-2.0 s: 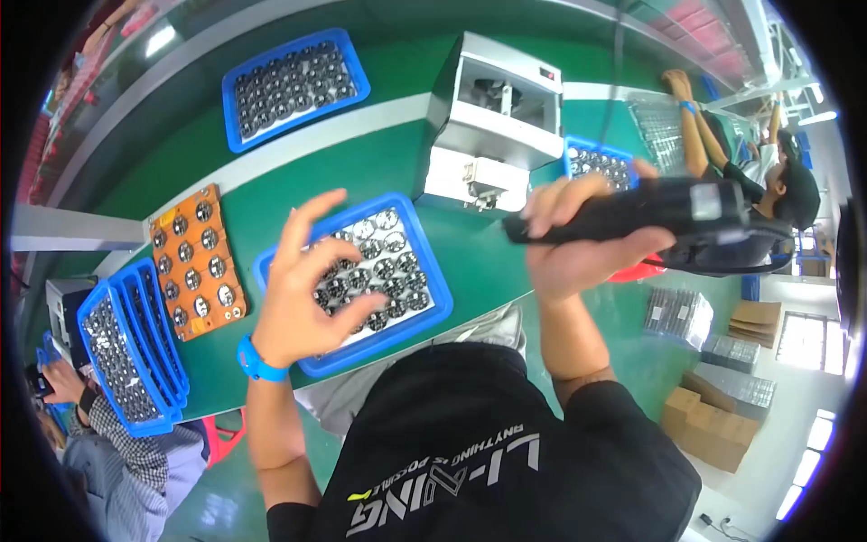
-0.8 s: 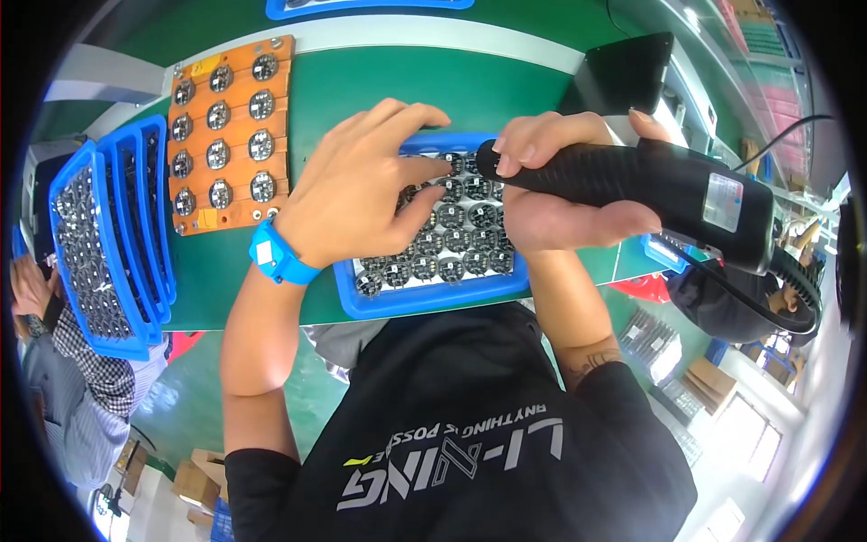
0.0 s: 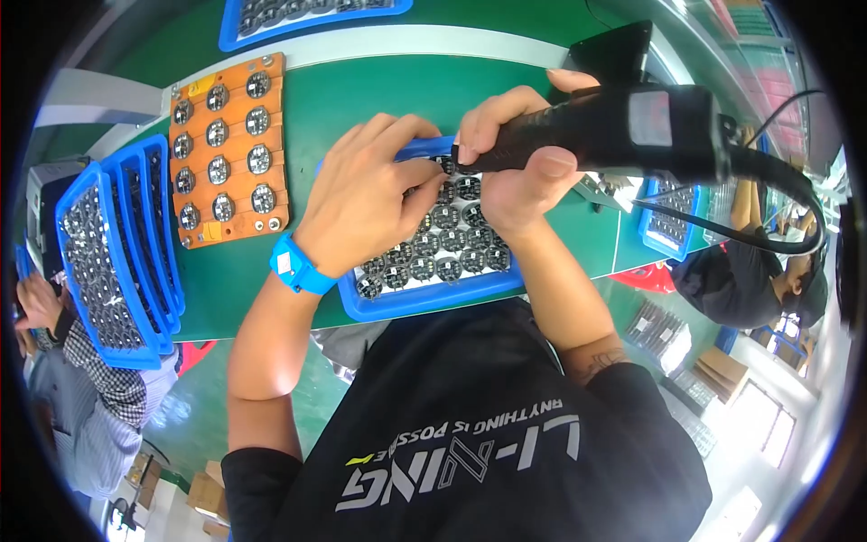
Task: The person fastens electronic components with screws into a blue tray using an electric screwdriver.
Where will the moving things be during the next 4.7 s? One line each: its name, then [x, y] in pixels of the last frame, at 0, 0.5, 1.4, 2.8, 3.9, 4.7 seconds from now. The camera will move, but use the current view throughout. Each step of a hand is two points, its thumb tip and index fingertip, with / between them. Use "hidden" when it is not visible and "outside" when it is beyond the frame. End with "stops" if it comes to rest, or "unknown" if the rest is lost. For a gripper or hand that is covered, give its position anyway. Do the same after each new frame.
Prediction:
black electric screwdriver: [596, 131] [748, 231] [621, 143] [591, 146] [548, 99] [735, 206]
left hand: [434, 182]/[429, 179] [431, 179]/[428, 174] [398, 192]/[424, 166] [404, 189]/[422, 170] [425, 180]/[429, 171] [404, 186]/[427, 161]
right hand: [566, 169]/[549, 59] [778, 290]/[765, 177] [653, 211]/[575, 62] [614, 209]/[545, 76] [506, 146]/[495, 61] [763, 258]/[730, 155]

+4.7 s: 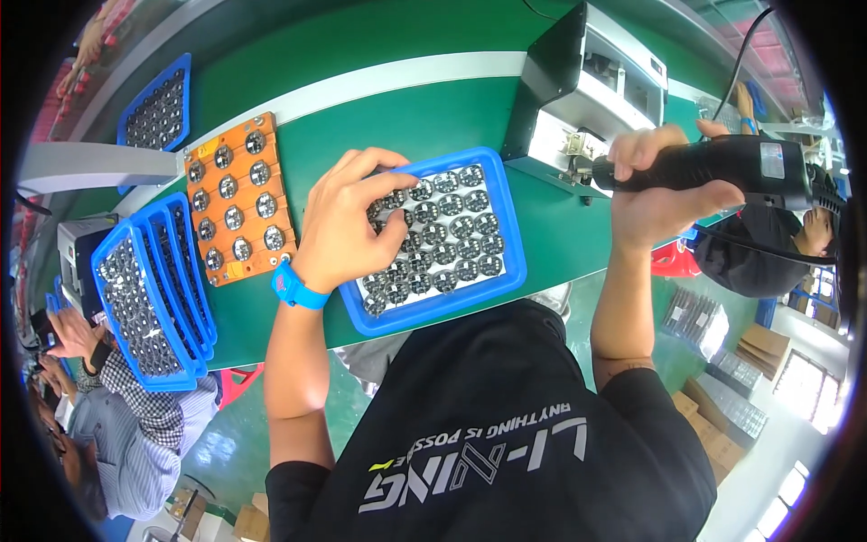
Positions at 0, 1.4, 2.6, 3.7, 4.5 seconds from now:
black electric screwdriver: [707, 164] [517, 144] [550, 174] [513, 144] [692, 153]
left hand: [391, 212]/[408, 186] [409, 206]/[407, 189] [411, 205]/[407, 187] [408, 207]/[405, 189] [405, 259]/[406, 247]
right hand: [748, 210]/[693, 113] [515, 208]/[486, 81] [571, 233]/[504, 112] [508, 202]/[485, 89] [747, 193]/[686, 101]

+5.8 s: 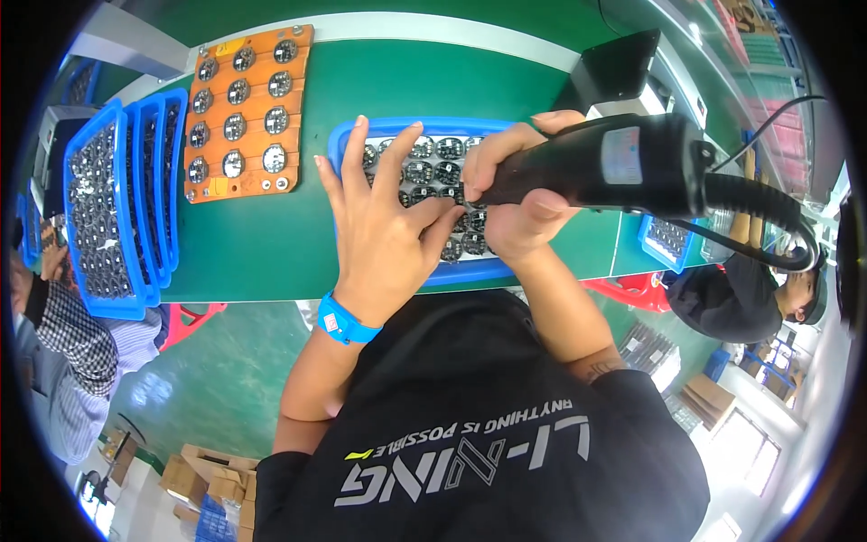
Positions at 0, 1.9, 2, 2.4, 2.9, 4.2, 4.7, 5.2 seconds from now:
black electric screwdriver: [593, 165] [602, 179] [602, 178] [599, 188] [566, 144] [734, 199] [625, 249] [593, 247]
left hand: [447, 214]/[441, 211] [447, 216]/[440, 203] [446, 216]/[440, 203] [439, 213]/[438, 205] [440, 213]/[436, 203] [449, 241]/[448, 228] [450, 239]/[448, 227] [448, 245]/[446, 235]
right hand: [552, 209]/[537, 108] [638, 233]/[562, 113] [635, 234]/[560, 112] [629, 256]/[557, 120] [548, 202]/[504, 101] [763, 241]/[734, 153] [640, 328]/[619, 172] [597, 319]/[579, 177]

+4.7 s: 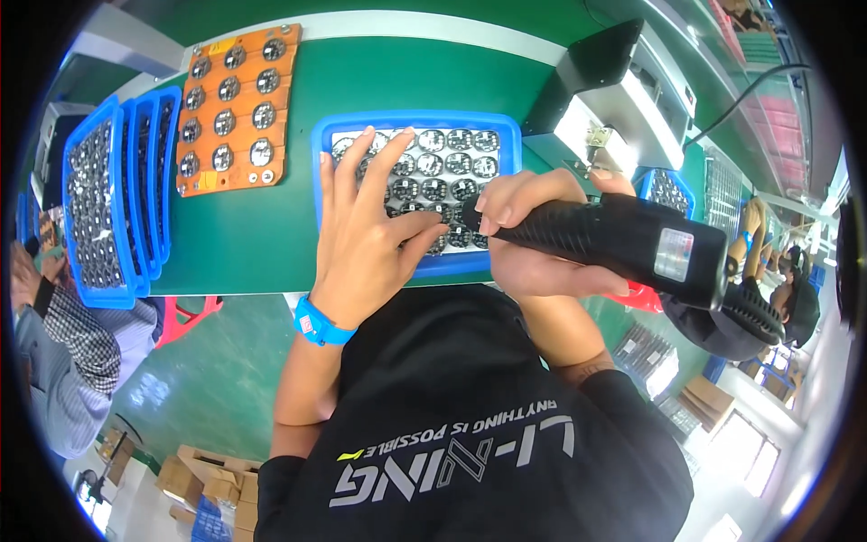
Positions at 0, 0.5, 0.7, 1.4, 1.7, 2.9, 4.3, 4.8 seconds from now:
black electric screwdriver: [607, 236] [572, 233] [562, 188] [734, 216] [727, 183] [546, 202] [688, 177] [579, 265]
left hand: [433, 232]/[431, 220] [432, 238]/[429, 228] [434, 236]/[430, 225] [429, 235]/[428, 217] [412, 226]/[417, 211] [423, 238]/[422, 218] [419, 239]/[429, 218] [415, 239]/[427, 218]
right hand: [625, 319]/[600, 157] [577, 308]/[558, 163] [571, 252]/[533, 129] [760, 298]/[747, 158] [760, 235]/[727, 136] [538, 270]/[493, 143] [731, 214]/[681, 128] [595, 341]/[569, 195]

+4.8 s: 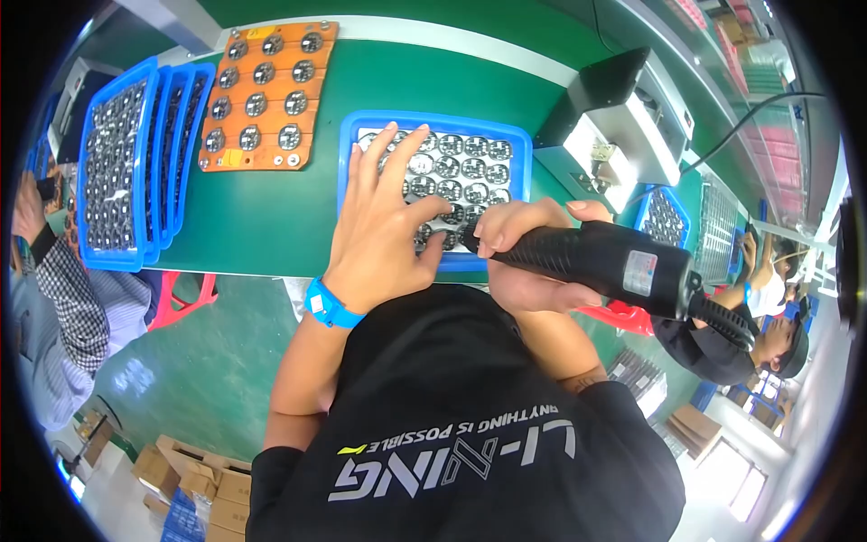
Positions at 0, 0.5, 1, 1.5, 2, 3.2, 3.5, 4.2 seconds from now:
black electric screwdriver: [585, 257] [572, 255] [543, 255] [682, 226] [727, 203] [696, 221] [721, 204] [623, 231]
left hand: [428, 234]/[442, 215] [430, 232]/[441, 212] [431, 244]/[444, 223] [429, 232]/[444, 213] [428, 241]/[441, 216] [428, 232]/[440, 192] stops
right hand: [599, 329]/[577, 195] [569, 325]/[560, 201] [506, 294]/[513, 205] [710, 271]/[690, 163] [750, 251]/[740, 156] [741, 265]/[717, 170] [751, 249]/[734, 166] [673, 284]/[619, 157]

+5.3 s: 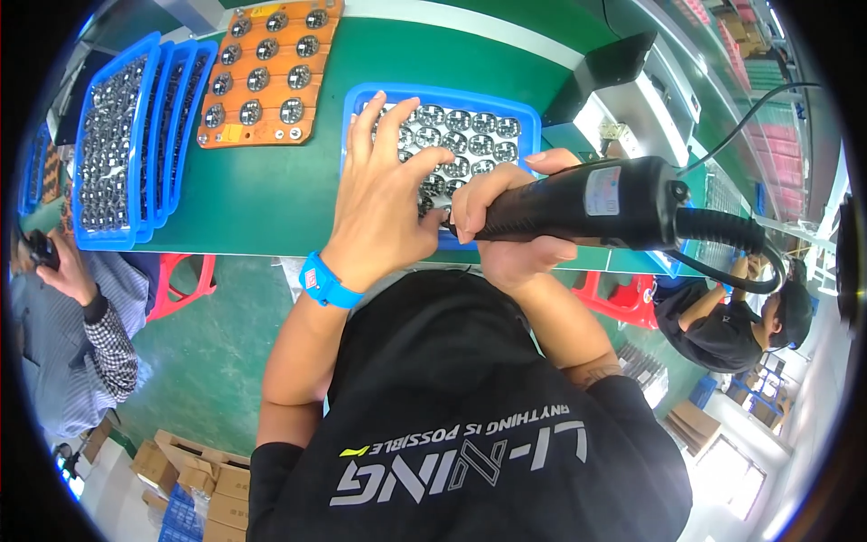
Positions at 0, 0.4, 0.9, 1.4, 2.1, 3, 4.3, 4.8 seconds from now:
black electric screwdriver: [566, 206] [564, 202] [748, 184] [719, 162] [583, 82] [619, 67] [573, 44] [550, 48]
left hand: [428, 208]/[451, 163] [432, 210]/[454, 165] [415, 155]/[416, 106] [421, 154]/[422, 124] [433, 151]/[431, 128] [432, 151]/[430, 129] [430, 162]/[422, 122] [428, 162]/[426, 125]
right hand: [586, 264]/[532, 144] [566, 261]/[531, 137] [777, 245]/[761, 143] [758, 207]/[716, 121] [623, 130]/[573, 26] [672, 101]/[613, 19] [605, 71]/[534, 2] [566, 70]/[512, 15]

